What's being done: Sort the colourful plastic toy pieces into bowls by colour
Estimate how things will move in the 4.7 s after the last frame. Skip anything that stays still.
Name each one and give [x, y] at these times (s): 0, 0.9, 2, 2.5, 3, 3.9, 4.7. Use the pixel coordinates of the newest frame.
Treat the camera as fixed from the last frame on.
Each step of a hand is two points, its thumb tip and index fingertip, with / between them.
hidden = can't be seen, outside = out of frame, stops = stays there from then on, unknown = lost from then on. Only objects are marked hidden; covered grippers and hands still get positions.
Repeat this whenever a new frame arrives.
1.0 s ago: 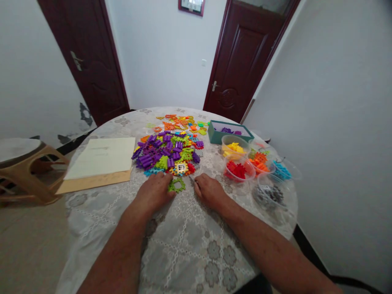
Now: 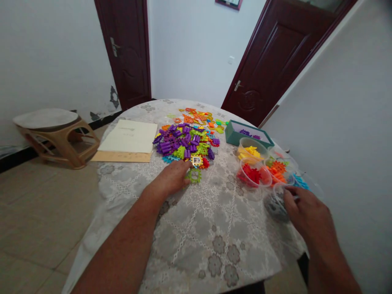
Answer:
green square frame piece: [194, 175] [207, 176] [247, 172] [288, 152] hidden hidden hidden
small green gear piece: hidden [182, 180] [246, 171] [287, 152] hidden hidden hidden
left hand: [186, 181]/[192, 170] [178, 186]/[184, 178] [195, 173]/[199, 168] [194, 174]/[195, 169] [179, 156]/[176, 150] [175, 163]/[172, 153] [175, 163]/[172, 153]
right hand: [285, 193]/[284, 191] [209, 177]/[206, 173] [250, 175]/[255, 181] [284, 154]/[287, 155] unknown

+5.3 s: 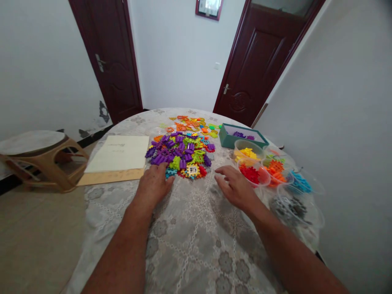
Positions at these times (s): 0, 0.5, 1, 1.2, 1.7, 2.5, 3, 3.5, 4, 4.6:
yellow square piece with white window: [192, 170] [192, 170] [204, 220] [205, 211] stops
purple ridged piece: hidden hidden [203, 202] [204, 205] [204, 208] [191, 206] [182, 206] stops
green frame piece: hidden hidden hidden [207, 191] [203, 189] [197, 187] [198, 192] stops
left hand: [171, 176]/[167, 165] [177, 181]/[170, 164] [193, 198]/[193, 182] [194, 195]/[196, 177] [207, 225]/[212, 188] [194, 195]/[200, 179] [196, 183]/[200, 174] [197, 191]/[199, 181] [196, 185]/[199, 177] [205, 183]/[206, 176]

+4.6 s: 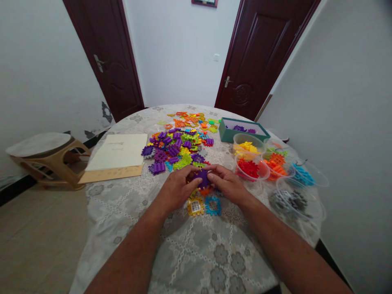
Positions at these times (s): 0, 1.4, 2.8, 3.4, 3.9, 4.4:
blue square frame piece: [213, 206] [205, 169] [302, 170] hidden hidden hidden
purple gear piece: [204, 178] [190, 171] hidden [188, 170] stops
purple ridged piece: hidden hidden [219, 184] [218, 182] [215, 182] [243, 121]
left hand: [199, 178]/[201, 172] [194, 172]/[191, 161] unknown
right hand: [209, 174]/[204, 170] [210, 174]/[210, 170] [303, 166]/[297, 162] [217, 187]/[216, 181] [214, 188]/[211, 183] [247, 126]/[245, 115]

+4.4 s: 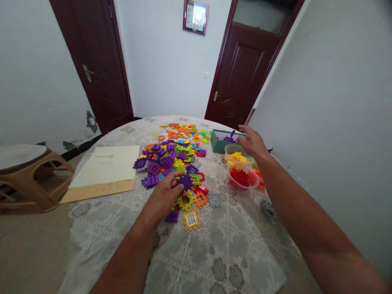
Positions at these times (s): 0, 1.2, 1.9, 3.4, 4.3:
purple gear piece: [185, 181] [168, 174] [177, 178] [167, 173] [188, 183]
purple frame piece: [192, 169] [192, 169] [201, 168] [189, 178] [192, 181]
left hand: [185, 186]/[186, 175] [168, 174]/[166, 171] [174, 179]/[173, 170] [168, 179]/[164, 166] [186, 193]/[185, 167]
right hand: [237, 139]/[235, 129] [200, 174]/[195, 166] [203, 172]/[203, 171] [194, 178]/[194, 174] [187, 186]/[188, 180]

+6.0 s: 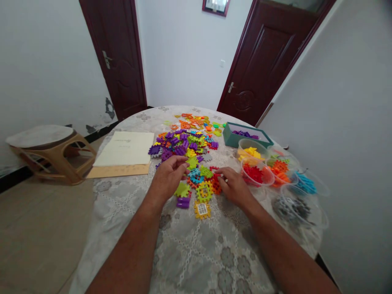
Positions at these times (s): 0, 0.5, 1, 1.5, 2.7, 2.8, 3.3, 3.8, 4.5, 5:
green gear piece: [183, 189] [183, 189] [184, 182] [186, 183] [190, 167] [188, 166] [184, 164] [196, 173] [177, 163] [193, 171]
green frame piece: [204, 192] [204, 192] [207, 189] [207, 185] [192, 169] [191, 168] hidden hidden hidden hidden
left hand: [189, 164]/[189, 162] [194, 169]/[193, 164] [189, 187]/[188, 178] [189, 190]/[188, 181] [192, 171]/[190, 164] [189, 168]/[187, 161] [187, 165]/[184, 160] [203, 179]/[200, 169] [181, 166]/[178, 159] [197, 177]/[195, 165]
right hand: [220, 178]/[214, 175] [205, 194]/[205, 184] [215, 182]/[213, 181] [213, 183]/[212, 182] [213, 179]/[209, 170] [210, 181]/[206, 173] [214, 178]/[212, 177] [209, 179]/[206, 179] [207, 180]/[206, 179] [215, 175]/[211, 180]

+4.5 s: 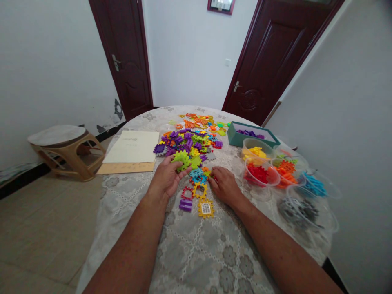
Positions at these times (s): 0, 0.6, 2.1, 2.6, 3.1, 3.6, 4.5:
green gear piece: [181, 161] [196, 169] [158, 159] [161, 160] [165, 161] [173, 163] [173, 165]
left hand: [185, 164]/[181, 157] [200, 175]/[198, 163] [157, 152]/[160, 148] [159, 152]/[161, 148] [165, 154]/[167, 151] [172, 155]/[179, 152] [174, 157]/[175, 154]
right hand: [210, 179]/[209, 177] [218, 174]/[214, 178] unknown

